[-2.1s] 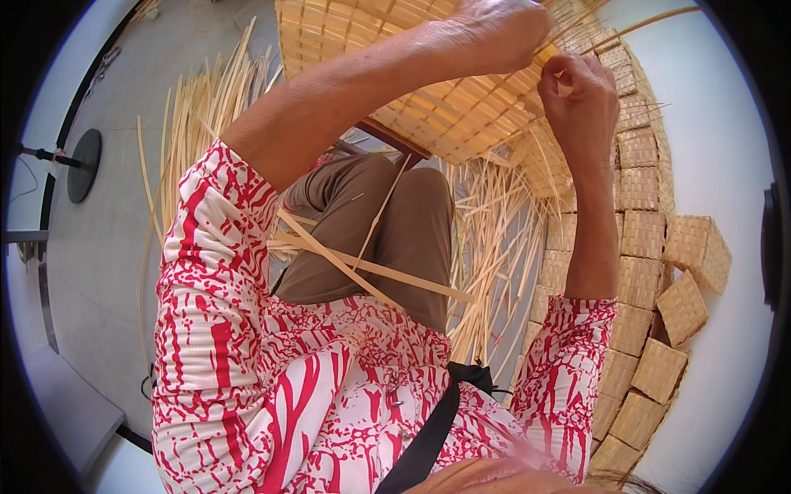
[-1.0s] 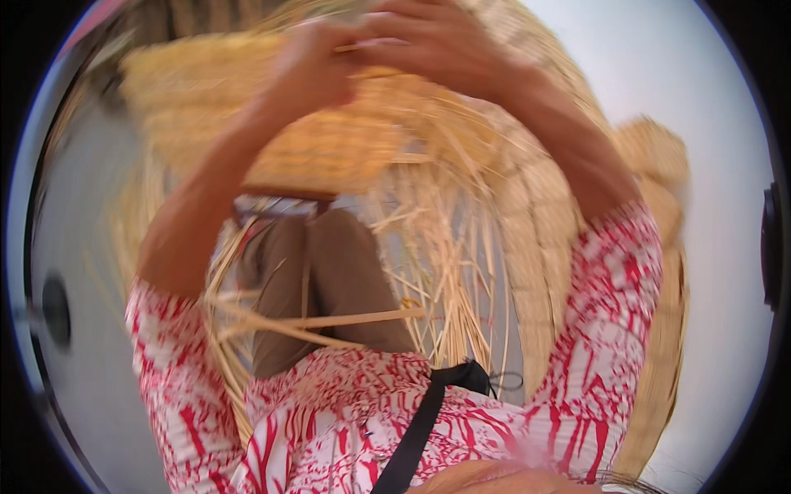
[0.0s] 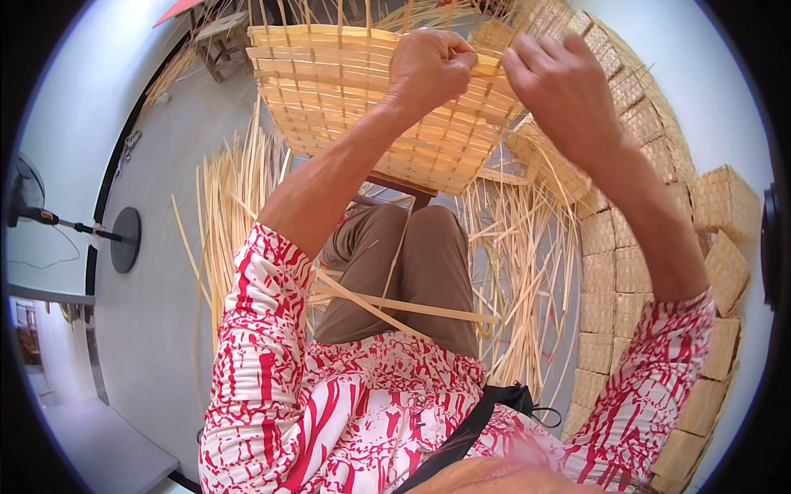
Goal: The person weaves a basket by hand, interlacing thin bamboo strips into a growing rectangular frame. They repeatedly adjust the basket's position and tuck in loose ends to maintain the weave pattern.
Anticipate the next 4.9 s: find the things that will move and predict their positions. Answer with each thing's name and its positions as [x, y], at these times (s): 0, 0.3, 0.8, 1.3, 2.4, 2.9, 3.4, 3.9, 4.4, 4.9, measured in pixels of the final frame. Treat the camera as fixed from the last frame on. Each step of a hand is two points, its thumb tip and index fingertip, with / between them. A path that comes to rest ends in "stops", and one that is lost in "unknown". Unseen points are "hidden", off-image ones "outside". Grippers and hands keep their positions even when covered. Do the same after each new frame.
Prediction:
partly woven bamboo basket: [383, 99] [392, 100] [400, 100] [398, 97] [385, 101] [385, 99] [387, 105] [387, 108] [393, 104] [383, 106]
left hand: [473, 55]/[470, 57] [474, 58]/[470, 56] [506, 108]/[520, 105] [500, 111]/[508, 113] [487, 88]/[484, 78] [478, 85]/[477, 80] [472, 93]/[472, 87] [472, 99]/[470, 92] [467, 117]/[487, 108] [480, 80]/[461, 74]
right hand: [523, 71]/[523, 68] [526, 112]/[527, 104] [531, 123]/[530, 115] [548, 133]/[530, 113] [508, 94]/[497, 87] [508, 99]/[500, 85] [506, 108]/[499, 93] [504, 110]/[497, 94] [503, 116]/[497, 105] [515, 109]/[509, 99]

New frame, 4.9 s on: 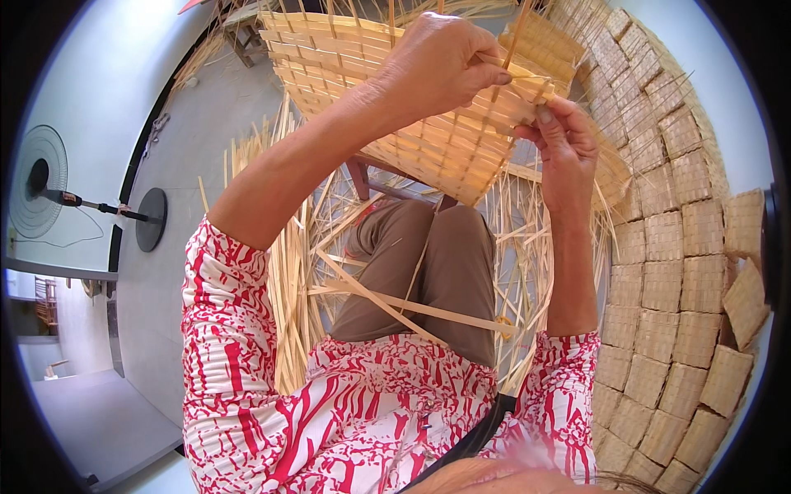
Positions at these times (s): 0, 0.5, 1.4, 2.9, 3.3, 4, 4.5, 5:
partly woven bamboo basket: [405, 99] [417, 97] [416, 102] [403, 103] [388, 97] [381, 107] [398, 100] [399, 103]
left hand: [507, 73]/[487, 67] [457, 118]/[462, 97] [451, 42]/[437, 32] [391, 57]/[382, 59] [390, 57]/[392, 49] [416, 143]/[408, 140] [405, 24]/[399, 30] [411, 39]/[412, 35]
right hand: [545, 106]/[538, 95] [587, 106]/[590, 93] [465, 43]/[447, 43] [412, 54]/[405, 52] [411, 52]/[402, 46] [419, 55]/[422, 49] [430, 45]/[430, 43] [428, 49]/[431, 50]

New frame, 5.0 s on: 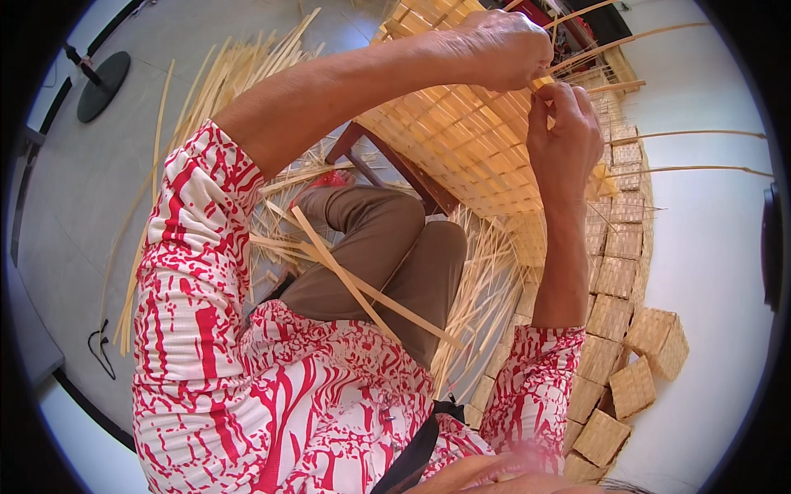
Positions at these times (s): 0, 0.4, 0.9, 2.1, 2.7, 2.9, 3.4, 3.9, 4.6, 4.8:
partly woven bamboo basket: [476, 114] [478, 117] [478, 121] [477, 117] [487, 125] [484, 126] [483, 137] [477, 137] [482, 123] [486, 117]
left hand: [524, 75]/[525, 72] [528, 81]/[524, 79] [533, 75]/[524, 73] [531, 70]/[523, 73] [535, 72]/[534, 88] [533, 74]/[532, 87] [530, 70]/[536, 76] [530, 65]/[521, 71] [525, 77]/[525, 68] [526, 120]/[539, 121]
right hand: [541, 99]/[544, 102] [539, 106]/[543, 110] [538, 102]/[543, 106] [561, 112]/[573, 107] [563, 86]/[552, 71] [556, 88]/[550, 75] [565, 91]/[544, 65] [565, 102]/[563, 86] [536, 137]/[533, 133] [536, 138]/[532, 133]

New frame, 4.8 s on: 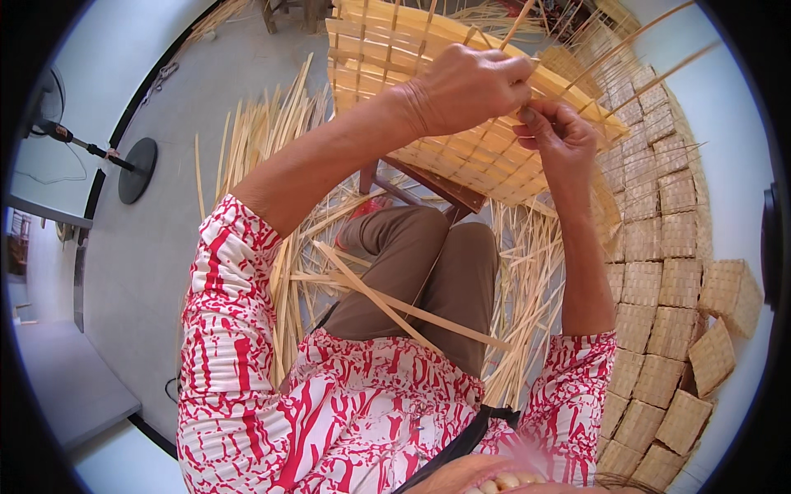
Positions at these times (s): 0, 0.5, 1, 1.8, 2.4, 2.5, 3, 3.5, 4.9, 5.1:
partly woven bamboo basket: [467, 105] [454, 97] [454, 104] [460, 102] [457, 110] [455, 110] [447, 111] [462, 118] [446, 109] [441, 112]
left hand: [507, 93]/[520, 89] [523, 115]/[520, 103] [502, 104]/[506, 102] [493, 69]/[485, 66] [485, 81]/[500, 73] [490, 82]/[502, 63] [479, 67]/[470, 28] [409, 45]/[417, 35] [369, 63]/[376, 49] [353, 69]/[354, 63]
right hand: [527, 109]/[523, 105] [530, 131]/[531, 106] [528, 129]/[515, 106] [555, 87]/[569, 80] [551, 92]/[561, 90] [551, 92]/[561, 90] [558, 95]/[566, 92] [540, 106]/[552, 73] [432, 30]/[425, 34] [434, 32]/[429, 40]

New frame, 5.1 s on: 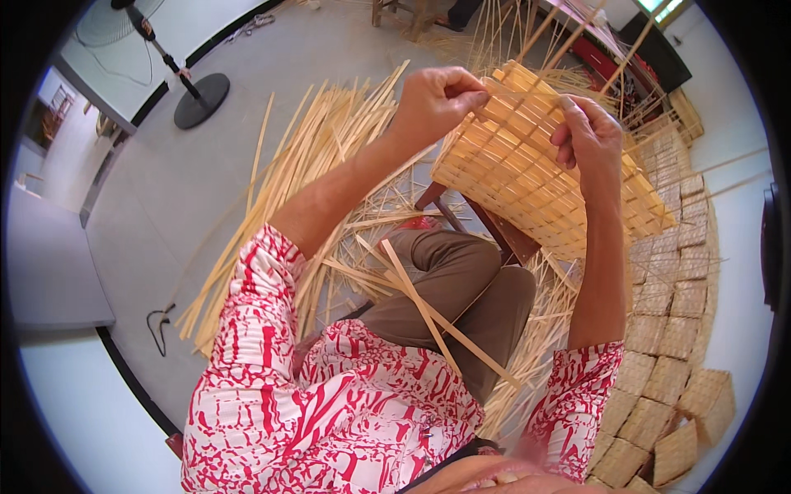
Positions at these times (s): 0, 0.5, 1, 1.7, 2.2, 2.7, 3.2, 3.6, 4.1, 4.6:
partly woven bamboo basket: [544, 167] [536, 164] [540, 156] [529, 162] [527, 165] [532, 168] [532, 165] [521, 160] [518, 158] [532, 162]
left hand: [484, 98]/[486, 92] [493, 88]/[487, 83] [499, 78]/[495, 75] [495, 108]/[493, 98] [461, 56]/[461, 50] [511, 98]/[512, 98] [507, 106]/[507, 100] [506, 111]/[504, 104] [506, 119]/[503, 109] [502, 121]/[487, 87]
right hand: [564, 99]/[555, 102] [563, 94]/[563, 101] [519, 87]/[515, 83] [528, 107]/[533, 103] [537, 110]/[540, 107] [537, 103]/[541, 102] [534, 106]/[538, 110] [532, 110]/[536, 112] [532, 114]/[535, 115] [559, 121]/[572, 112]

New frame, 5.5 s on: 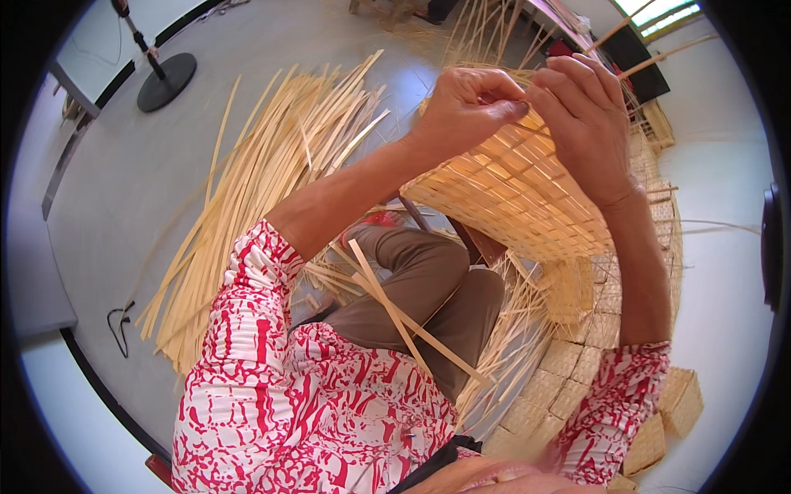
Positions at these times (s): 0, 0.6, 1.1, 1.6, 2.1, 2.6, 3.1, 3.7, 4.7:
partly woven bamboo basket: [525, 173] [520, 184] [522, 194] [524, 184] [542, 192] [551, 201] [559, 199] [540, 197] [546, 211]
left hand: [522, 108]/[528, 104] [526, 106]/[530, 105] [531, 99]/[535, 110] [513, 98]/[518, 98] [523, 163]/[539, 162] [534, 168]/[533, 165] [548, 154]/[545, 149] [534, 148]/[540, 138] [526, 150]/[539, 139]
right hand: [550, 110]/[541, 89] [549, 114]/[537, 91] [554, 108]/[544, 95] [548, 179]/[540, 167] [539, 177]/[529, 166] [514, 199]/[532, 166] [505, 205]/[500, 184] [580, 164]/[595, 153] [573, 168]/[581, 172]

